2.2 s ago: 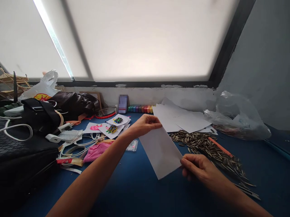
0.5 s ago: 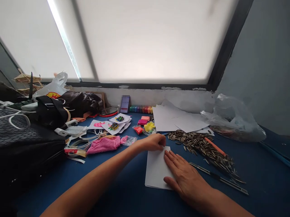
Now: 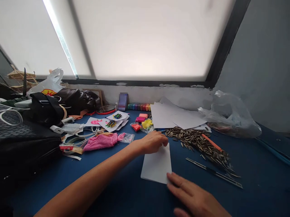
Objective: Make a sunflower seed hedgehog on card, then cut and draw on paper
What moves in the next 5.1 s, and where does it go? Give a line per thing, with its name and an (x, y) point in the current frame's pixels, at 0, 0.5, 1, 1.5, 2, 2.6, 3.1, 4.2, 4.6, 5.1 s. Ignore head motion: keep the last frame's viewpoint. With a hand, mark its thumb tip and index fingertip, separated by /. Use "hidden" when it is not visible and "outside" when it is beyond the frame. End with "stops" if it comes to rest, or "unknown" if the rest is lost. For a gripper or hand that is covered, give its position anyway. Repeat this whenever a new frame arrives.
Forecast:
white folded paper card: (157, 163) (148, 148) (158, 154) (158, 152) stops
metal utility knife: (214, 172) (211, 171) (208, 157) (199, 159) (195, 159) (198, 161) (195, 161) (192, 164) stops
left hand: (158, 144)/(165, 147) (170, 155)/(171, 143) (170, 155)/(166, 140) (165, 148)/(162, 138) (167, 151)/(168, 140) (163, 153)/(176, 148) (169, 154)/(175, 149) (170, 159)/(177, 154) (168, 158)/(176, 157) (168, 158)/(177, 157)
right hand: (174, 205)/(166, 184) (218, 173)/(204, 173) (195, 152)/(188, 151) (190, 155)/(190, 160) (187, 155)/(187, 160) (188, 159)/(188, 163) (188, 158)/(186, 163) (189, 162)/(181, 159) (192, 165)/(180, 161) (192, 164)/(179, 160)

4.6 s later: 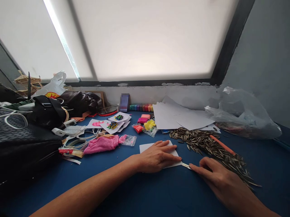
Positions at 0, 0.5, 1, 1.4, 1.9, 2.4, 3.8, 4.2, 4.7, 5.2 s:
metal utility knife: (200, 172) (200, 173) (196, 173) (195, 174) (193, 175) (191, 175) (201, 164) (201, 168) (198, 170) (196, 170)
left hand: (173, 163)/(182, 161) (173, 163)/(182, 161) (172, 162)/(181, 159) (169, 160)/(180, 159) (169, 159)/(180, 159) (168, 159)/(180, 159) (166, 153)/(170, 147) (171, 158)/(174, 148) (173, 161)/(181, 156) (174, 161)/(181, 157)
right hand: (201, 170)/(187, 165) (201, 170)/(185, 164) (197, 170)/(183, 166) (196, 171)/(181, 166) (188, 171)/(185, 175) (185, 170)/(183, 176) (195, 164)/(190, 163) (197, 165)/(190, 167) (193, 168)/(183, 169) (192, 169)/(182, 170)

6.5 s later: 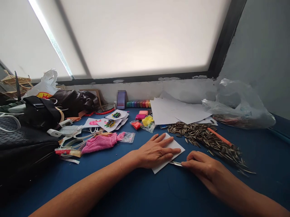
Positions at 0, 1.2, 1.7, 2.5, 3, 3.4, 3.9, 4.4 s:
metal utility knife: (189, 167) (185, 169) (182, 170) (177, 174) (174, 181) (207, 161) (217, 160) (216, 159)
right hand: (186, 165)/(181, 171) (187, 167)/(177, 172) (184, 169)/(174, 173) (179, 173)/(171, 178) (178, 179)/(169, 186) (210, 162)/(205, 165) (218, 160)/(216, 163) (204, 157)/(199, 160)

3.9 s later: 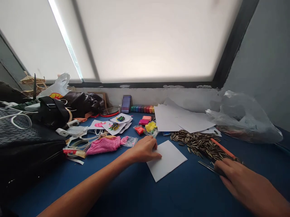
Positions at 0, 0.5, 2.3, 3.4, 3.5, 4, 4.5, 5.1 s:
white folded paper card: (166, 160) (167, 161) (170, 150) (163, 173) (163, 174) (163, 174) (163, 174) (173, 160)
cut-off white paper half: hidden hidden (164, 126) (166, 119) (166, 119) (166, 116) (166, 114) (161, 107)
left hand: (160, 156)/(156, 151) (160, 155)/(155, 150) (164, 137)/(166, 139) (163, 134)/(167, 130) (163, 132)/(167, 130) (167, 134)/(169, 132) (167, 133)/(170, 133) (178, 141)/(178, 143)
right hand: (221, 173)/(219, 176) (206, 169)/(201, 171) (198, 168)/(192, 169) (175, 169)/(181, 179) (175, 169)/(182, 180) (176, 170)/(184, 181) (175, 169)/(180, 180) (186, 157)/(181, 153)

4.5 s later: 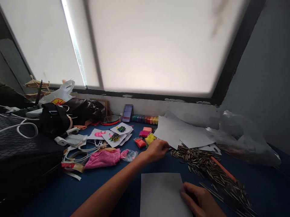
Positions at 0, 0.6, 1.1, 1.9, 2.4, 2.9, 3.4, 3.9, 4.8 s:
white folded paper card: (164, 197) (174, 180) (184, 177) (179, 170) (173, 172) (179, 170) (177, 171) (187, 175) (167, 195)
left hand: (167, 149)/(170, 149) (178, 160)/(178, 161) (182, 194)/(191, 158) (170, 157)/(167, 158) (165, 156)/(161, 156) (168, 138)/(167, 146) (178, 150)/(180, 145) (170, 160)/(173, 148) (169, 180)/(173, 168)
right hand: (176, 192)/(181, 204) (187, 179)/(182, 173) (194, 177)/(187, 169) (197, 172)/(195, 171) (184, 181)/(181, 181) (194, 176)/(191, 175) (187, 175)/(183, 170) (200, 168)/(197, 170) (180, 186)/(172, 184)

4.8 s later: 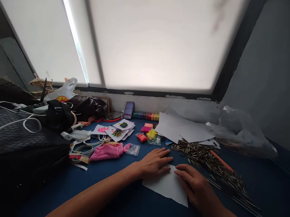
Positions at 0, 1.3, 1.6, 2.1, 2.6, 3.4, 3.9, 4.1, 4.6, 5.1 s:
white folded paper card: (168, 184) (174, 183) (174, 183) (173, 181) (171, 179) (172, 178) (171, 178) (171, 179) (171, 180) (175, 182)
left hand: (170, 171)/(173, 160) (173, 179)/(173, 161) (174, 178)/(173, 161) (171, 179)/(172, 160) (172, 180)/(170, 158) (173, 180)/(171, 159) (173, 183)/(171, 159) (173, 183)/(170, 159) (174, 183)/(173, 163) (176, 190)/(179, 167)
right hand: (179, 175)/(172, 174) (181, 184)/(173, 175) (181, 184)/(173, 172) (181, 183)/(173, 169) (174, 190)/(170, 171) (176, 192)/(171, 172) (173, 191)/(170, 173) (174, 189)/(171, 171) (173, 190)/(171, 171) (208, 169)/(208, 172)

